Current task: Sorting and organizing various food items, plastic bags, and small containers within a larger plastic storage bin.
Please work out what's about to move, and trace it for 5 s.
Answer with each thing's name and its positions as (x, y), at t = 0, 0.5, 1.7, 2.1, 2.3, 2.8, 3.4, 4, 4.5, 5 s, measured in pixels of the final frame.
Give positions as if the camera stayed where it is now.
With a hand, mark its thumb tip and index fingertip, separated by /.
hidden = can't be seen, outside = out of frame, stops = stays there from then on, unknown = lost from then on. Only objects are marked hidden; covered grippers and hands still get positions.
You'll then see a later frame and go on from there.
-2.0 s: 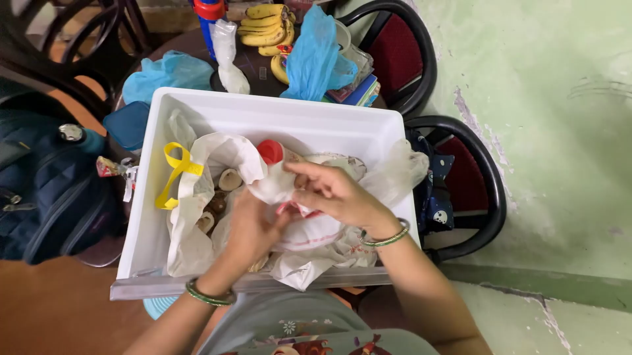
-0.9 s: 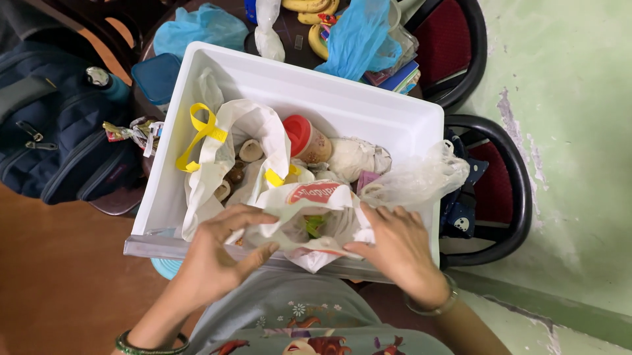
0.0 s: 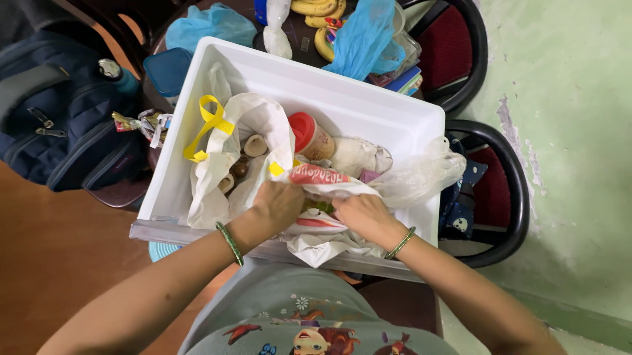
white plastic bag with red logo: (318, 195) (330, 181) (315, 195) (324, 215) (318, 214) (328, 191) (322, 200) stops
yellow and green snack packet: (318, 207) (318, 207) (308, 197) (322, 188) (324, 162) (250, 157) (266, 207) (271, 69) (272, 79) (245, 33)
small jar with red lid: (310, 137) (310, 137) (310, 137) (310, 137) (310, 137) (310, 137) (311, 135) (343, 23) (311, 69) (312, 54)
left hand: (293, 206)/(291, 205) (303, 203)/(310, 190) (283, 213)/(284, 172) (304, 208)/(296, 168) (316, 181)/(292, 130) (240, 161)/(241, 138) (258, 202)/(266, 182) (270, 64)/(254, 57) (275, 81)/(260, 57) (243, 18)/(231, 26)
right hand: (339, 217)/(341, 205) (329, 209)/(332, 196) (327, 197)/(319, 188) (348, 185)/(336, 178) (351, 174)/(340, 157) (327, 213)/(317, 206) (322, 152)/(319, 132) (354, 27)/(369, 16) (312, 86)/(315, 75) (320, 52)/(321, 46)

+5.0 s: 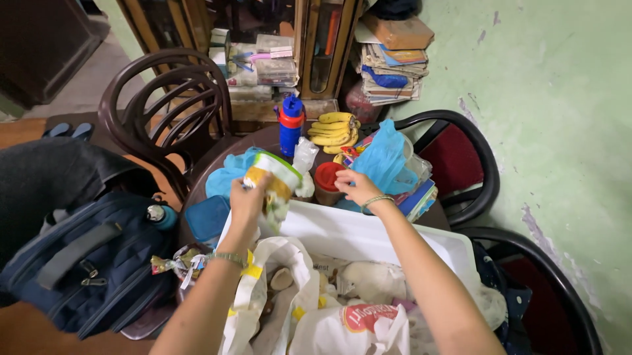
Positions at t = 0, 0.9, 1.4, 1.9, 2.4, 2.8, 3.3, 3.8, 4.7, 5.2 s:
white plastic bag with red logo: (354, 331) (355, 350) (338, 332) (339, 328) (345, 336) (343, 344) outside outside outside outside
yellow and green snack packet: (272, 184) (353, 198) stops
clear plastic bag of nuts: hidden hidden hidden hidden outside outside (342, 353) (361, 324) (425, 344) outside
translucent white plastic bag: hidden hidden hidden hidden hidden hidden hidden hidden outside (396, 351)
left hand: (270, 175)/(260, 177) outside/(356, 353) outside/(320, 319) outside/(309, 339) (310, 352)/(321, 344) outside outside/(335, 335) outside/(349, 331) outside/(313, 340) outside/(317, 334)
right hand: (337, 183)/(337, 175) (389, 342)/(377, 342) outside/(350, 349) outside outside outside outside/(351, 336) (414, 303)/(387, 297) outside/(330, 323) (468, 315)/(445, 308)

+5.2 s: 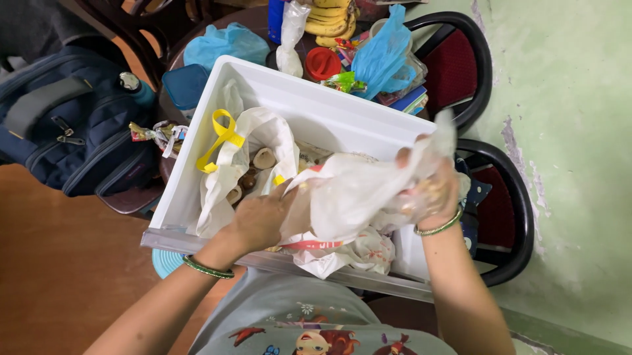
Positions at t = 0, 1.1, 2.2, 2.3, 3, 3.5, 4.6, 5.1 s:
white plastic bag with red logo: (314, 219) (333, 214) (325, 216) (322, 214) (325, 235) (311, 221) (305, 196) (326, 193)
clear plastic bag of nuts: (423, 189) (518, 174) (408, 198) (404, 203) (418, 226) (346, 185) (374, 188) (350, 205)
translucent white plastic bag: (360, 187) (438, 173) (327, 162) (325, 161) (329, 190) (325, 186) (357, 195) (360, 206)
left hand: (273, 231)/(293, 187) (288, 239)/(306, 189) (289, 181)/(287, 142) (272, 175)/(257, 138) (328, 246)/(312, 189) (304, 242)/(308, 235) (302, 242)/(318, 233) (321, 220)/(320, 203)
right hand: (428, 156)/(410, 151) (557, 138)/(527, 141) (387, 183)/(384, 177) (389, 186)/(387, 179) (416, 197)/(408, 200) (340, 182)/(342, 165) (394, 163)/(382, 152) (342, 227)/(351, 182)

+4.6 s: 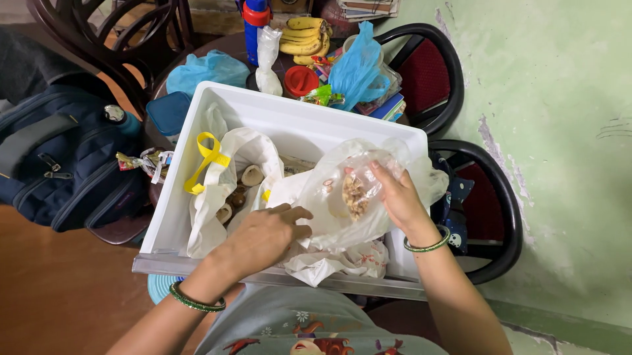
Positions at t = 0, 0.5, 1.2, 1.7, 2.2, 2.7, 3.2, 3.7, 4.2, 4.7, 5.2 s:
white plastic bag with red logo: (291, 202) (312, 198) (309, 226) (312, 230) (312, 230) (312, 230) (312, 230) (312, 230) (312, 230) (330, 224) (306, 196)
clear plastic bag of nuts: (357, 189) (337, 208) (330, 174) (314, 182) (311, 185) (303, 183) (310, 179) (321, 175) (312, 180) (433, 123) (358, 164)
translucent white plastic bag: (341, 197) (347, 208) (316, 190) (313, 196) (312, 201) (314, 204) (317, 203) (323, 208) (320, 200) (336, 195) (336, 219)
left hand: (292, 246)/(307, 236) (310, 224)/(309, 209) (273, 184)/(271, 175) (292, 190)/(284, 149) (288, 179)/(283, 184) (295, 186)/(298, 171) (296, 176)/(301, 172) (289, 173)/(287, 165) (274, 169)/(268, 153) (272, 198)/(304, 163) (320, 274)/(321, 178)
right hand: (374, 163)/(361, 154) (330, 229)/(336, 185) (342, 180)/(351, 162) (325, 194)/(326, 183) (331, 173)/(330, 166) (328, 172)/(322, 156) (336, 162)/(328, 159) (357, 156)/(344, 140) (324, 192)/(341, 163) (431, 137)/(433, 129) (334, 233)/(328, 229)

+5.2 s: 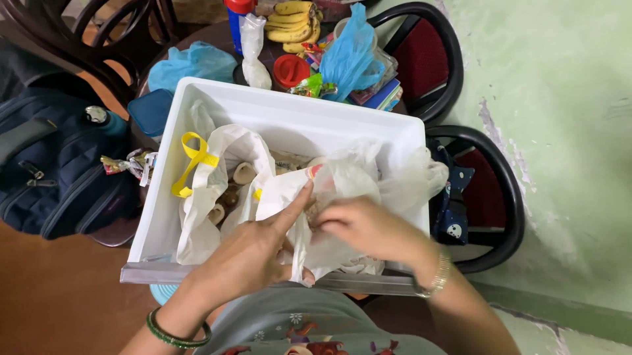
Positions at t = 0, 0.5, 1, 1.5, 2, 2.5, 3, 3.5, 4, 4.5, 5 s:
white plastic bag with red logo: (291, 195) (310, 208) (309, 202) (308, 199) (310, 196) (312, 201) (310, 199) (312, 189) (313, 192) (305, 193) (304, 191)
translucent white plastic bag: (326, 217) (319, 207) (220, 177) (235, 203) (241, 204) (245, 204) (230, 205) (234, 193) (236, 187) (224, 184) (220, 184)
left hand: (309, 277)/(307, 176) (289, 284)/(281, 181) (193, 200)/(186, 150) (286, 209)/(284, 204) (280, 221)/(282, 218) (283, 225)/(282, 215) (278, 237)/(275, 193) (287, 234)/(276, 194) (287, 223)/(286, 203) (277, 224)/(273, 199) (269, 219)/(273, 193)
right hand: (326, 230)/(320, 226) (324, 181)/(322, 181) (342, 212)/(334, 206) (298, 230)/(297, 230) (319, 204)/(314, 204) (316, 210)/(318, 212) (306, 200)/(311, 203) (310, 197)/(311, 191) (310, 211)/(315, 208) (295, 211)/(304, 212) (311, 200)/(309, 202)

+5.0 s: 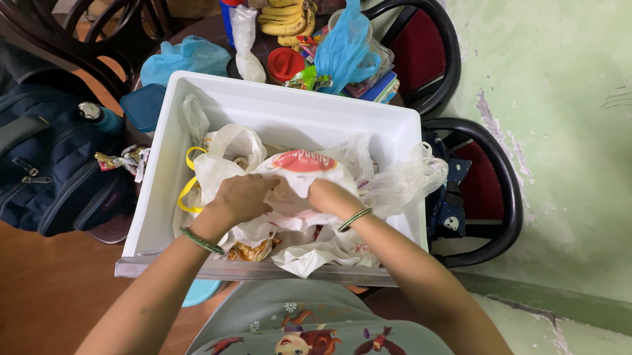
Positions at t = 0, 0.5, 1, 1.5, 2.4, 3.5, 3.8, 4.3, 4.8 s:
white plastic bag with red logo: (304, 185) (317, 195) (321, 184) stops
yellow and green snack packet: (309, 79) (309, 79) (309, 79) (308, 88) (307, 98) (300, 38) (296, 1) (310, 28) outside
translucent white plastic bag: (219, 179) (219, 191) (220, 177) (310, 29) (224, 76) (231, 111) outside outside outside
left hand: (269, 214)/(272, 188) (198, 195)/(214, 166) (182, 212)/(165, 135) (254, 42)/outside (193, 114)/(162, 36) (252, 83)/outside outside outside outside
right hand: (311, 195)/(309, 196) (346, 192)/(346, 189) (241, 196)/(239, 185) (383, 42)/(372, 38) (310, 86)/(318, 85) (235, 78)/(230, 65) (360, 2)/(356, 21) (339, 124)/(346, 122) (319, 137)/(328, 134)

